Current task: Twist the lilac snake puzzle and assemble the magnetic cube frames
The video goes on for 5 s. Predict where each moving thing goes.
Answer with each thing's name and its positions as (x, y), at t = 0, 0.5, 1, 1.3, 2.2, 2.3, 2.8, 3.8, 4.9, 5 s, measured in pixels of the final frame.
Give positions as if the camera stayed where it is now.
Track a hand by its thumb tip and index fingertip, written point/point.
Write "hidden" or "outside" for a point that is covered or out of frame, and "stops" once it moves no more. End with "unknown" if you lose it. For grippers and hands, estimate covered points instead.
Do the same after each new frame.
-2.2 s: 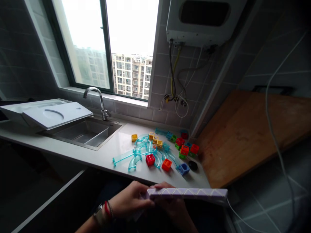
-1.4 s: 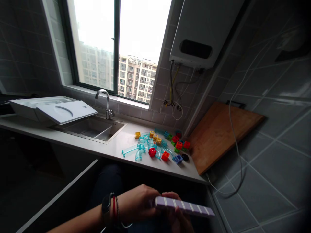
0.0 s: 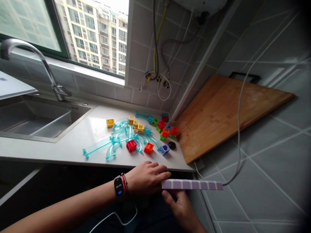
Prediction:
lilac snake puzzle: (185, 185) (188, 166) (187, 165) (183, 160) (175, 156) (175, 156) (175, 157) stops
left hand: (163, 187)/(171, 175) (172, 162)/(177, 158) (172, 161)/(177, 158) (169, 156)/(174, 154) (166, 152)/(168, 151) (167, 152)/(168, 151) (166, 153)/(168, 152) stops
right hand: (163, 193)/(162, 199) (151, 176)/(148, 167) (145, 163)/(144, 152) (147, 164)/(145, 157) (140, 154)/(139, 150) (145, 155)/(143, 150) (140, 156)/(138, 148) (136, 157)/(137, 151) (132, 160)/(132, 148) (133, 159)/(132, 149)

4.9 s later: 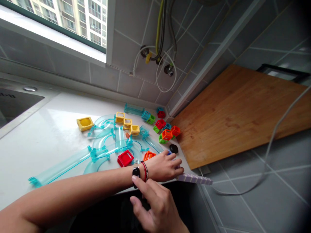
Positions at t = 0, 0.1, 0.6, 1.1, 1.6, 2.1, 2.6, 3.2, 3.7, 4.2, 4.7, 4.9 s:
lilac snake puzzle: (190, 179) (190, 179) (191, 173) (215, 183) (221, 189) (229, 204) (220, 195) (225, 206) (223, 202) (212, 197) (198, 207) (214, 209)
left hand: (179, 174)/(180, 171) (179, 174)/(180, 171) (179, 171)/(181, 166) (195, 180)/(186, 181) (199, 189)/(191, 186) (197, 174)/(184, 178) (195, 162)/(189, 167) (193, 176)/(202, 166) (191, 178)/(202, 173) (185, 177)/(192, 172) (180, 176)/(179, 177) (183, 190)/(180, 181)
right hand: (136, 200)/(133, 178) (136, 197)/(134, 179) (158, 192)/(153, 192) (203, 179)/(195, 178) (203, 184)/(196, 175) (195, 181)/(195, 171) (191, 183)/(200, 168) (196, 186)/(200, 175) (197, 191)/(200, 177) (194, 185)/(197, 177) (189, 188)/(190, 179) (186, 192)/(191, 184)

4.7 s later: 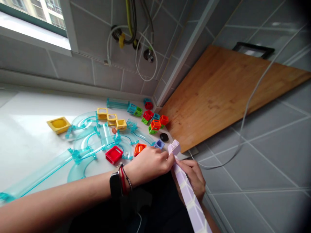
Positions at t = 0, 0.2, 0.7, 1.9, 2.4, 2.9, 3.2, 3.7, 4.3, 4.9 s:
lilac snake puzzle: (185, 184) (199, 183) (204, 190) (129, 226) (148, 215) (137, 225) (156, 209) (181, 196) (154, 190) (156, 201)
left hand: (168, 161)/(167, 162) (171, 173)/(168, 166) (170, 166)/(164, 168) (166, 174)/(162, 175) (165, 173)/(161, 171) (164, 170)/(160, 171) (162, 171)/(160, 170) (160, 169)/(158, 170) (158, 172)/(157, 174) (160, 170)/(158, 173)
right hand: (177, 170)/(176, 162) (175, 174)/(178, 166) (179, 181)/(182, 174) (116, 226)/(122, 210) (133, 213)/(135, 201) (123, 232)/(128, 213) (136, 209)/(138, 196) (154, 208)/(154, 199) (130, 212)/(131, 204) (125, 218)/(129, 208)

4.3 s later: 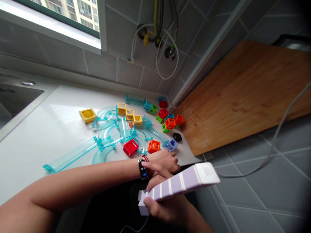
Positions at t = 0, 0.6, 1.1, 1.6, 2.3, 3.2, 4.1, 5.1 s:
lilac snake puzzle: (170, 186) (172, 197) (201, 165) (221, 169) (226, 178) (219, 185) (226, 187) outside
left hand: (170, 170)/(170, 171) (173, 169)/(171, 171) (184, 154)/(180, 160) (192, 162)/(191, 154) (197, 169)/(199, 158) (193, 201)/(189, 187) (201, 184)/(200, 178) outside
right hand: (146, 201)/(147, 195) (142, 206)/(146, 197) (193, 163)/(189, 163) (202, 160)/(200, 157) (200, 169)/(204, 158) (199, 205)/(193, 187) (220, 189)/(210, 179) outside

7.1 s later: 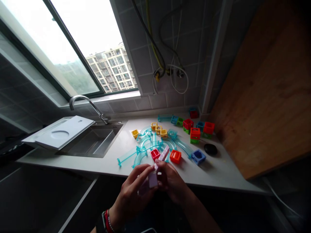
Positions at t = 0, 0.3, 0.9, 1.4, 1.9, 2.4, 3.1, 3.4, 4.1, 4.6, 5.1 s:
lilac snake puzzle: (155, 173) (156, 171) (150, 180) (154, 175) (169, 167) (170, 167) (166, 171) (168, 169) (168, 169) (165, 165) (162, 177)
left hand: (153, 185)/(154, 168) (154, 188)/(156, 169) (151, 163)/(157, 171) (151, 159)/(155, 161) (165, 176)/(164, 158) (158, 169)/(161, 171) (156, 167)/(159, 170) (157, 168)/(157, 169) (157, 179)/(158, 164) (149, 159)/(152, 154) (159, 190)/(160, 160)
right hand: (156, 159)/(156, 169) (158, 160)/(158, 172) (156, 173)/(158, 175) (162, 165)/(163, 158) (171, 161)/(166, 158) (170, 169)/(167, 167) (164, 158)/(168, 169) (166, 158)/(166, 166) (210, 145)/(204, 136) (184, 157)/(186, 164) (162, 187)/(162, 182)

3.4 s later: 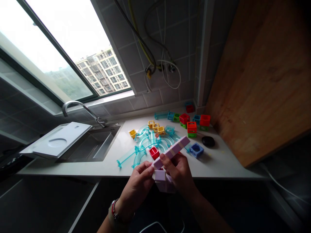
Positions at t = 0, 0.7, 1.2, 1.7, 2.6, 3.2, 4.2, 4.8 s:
lilac snake puzzle: (164, 167) (164, 167) (160, 163) (157, 176) (151, 179) (153, 180) (150, 200) (154, 193)
left hand: (153, 167)/(154, 168) (153, 178)/(153, 163) (144, 159)/(148, 153) (154, 188)/(155, 159) (157, 157)/(159, 168) (154, 158)/(157, 165) (140, 159)/(160, 179) (142, 152)/(157, 161)
right hand: (161, 156)/(162, 164) (203, 139)/(198, 130) (178, 153)/(182, 160) (158, 185)/(158, 181) (158, 170)/(158, 177) (157, 166)/(157, 177) (165, 175)/(154, 195) (162, 159)/(157, 174)

